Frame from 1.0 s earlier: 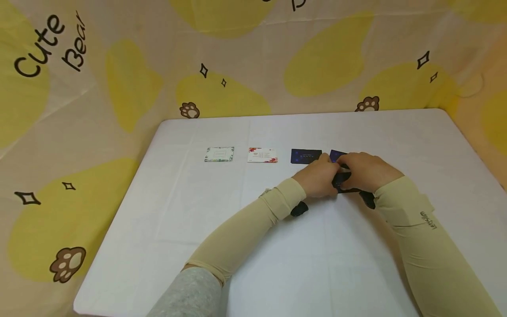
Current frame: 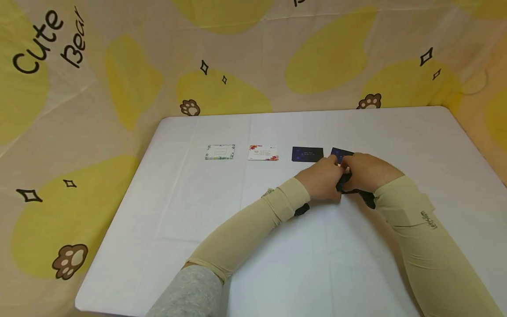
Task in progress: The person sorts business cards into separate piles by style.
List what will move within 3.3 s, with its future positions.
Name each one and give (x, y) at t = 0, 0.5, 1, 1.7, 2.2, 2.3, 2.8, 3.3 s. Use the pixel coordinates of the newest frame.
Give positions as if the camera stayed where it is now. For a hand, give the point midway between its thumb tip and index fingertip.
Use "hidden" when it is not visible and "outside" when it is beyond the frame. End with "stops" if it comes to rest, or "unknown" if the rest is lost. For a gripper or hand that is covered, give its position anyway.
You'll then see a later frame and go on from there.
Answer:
dark blue business card: (343, 155) (344, 156) (312, 153) (308, 154) (323, 160) hidden hidden hidden
dark blue business card: hidden hidden hidden (333, 156) (348, 158) (350, 159) (353, 160) (319, 152)
left hand: (338, 187) (336, 192) (305, 153) (299, 152) (328, 158) (336, 158) (338, 159) (307, 153)
right hand: (340, 181) (341, 182) (315, 152) (323, 155) (355, 161) (356, 162) (361, 164) (325, 153)

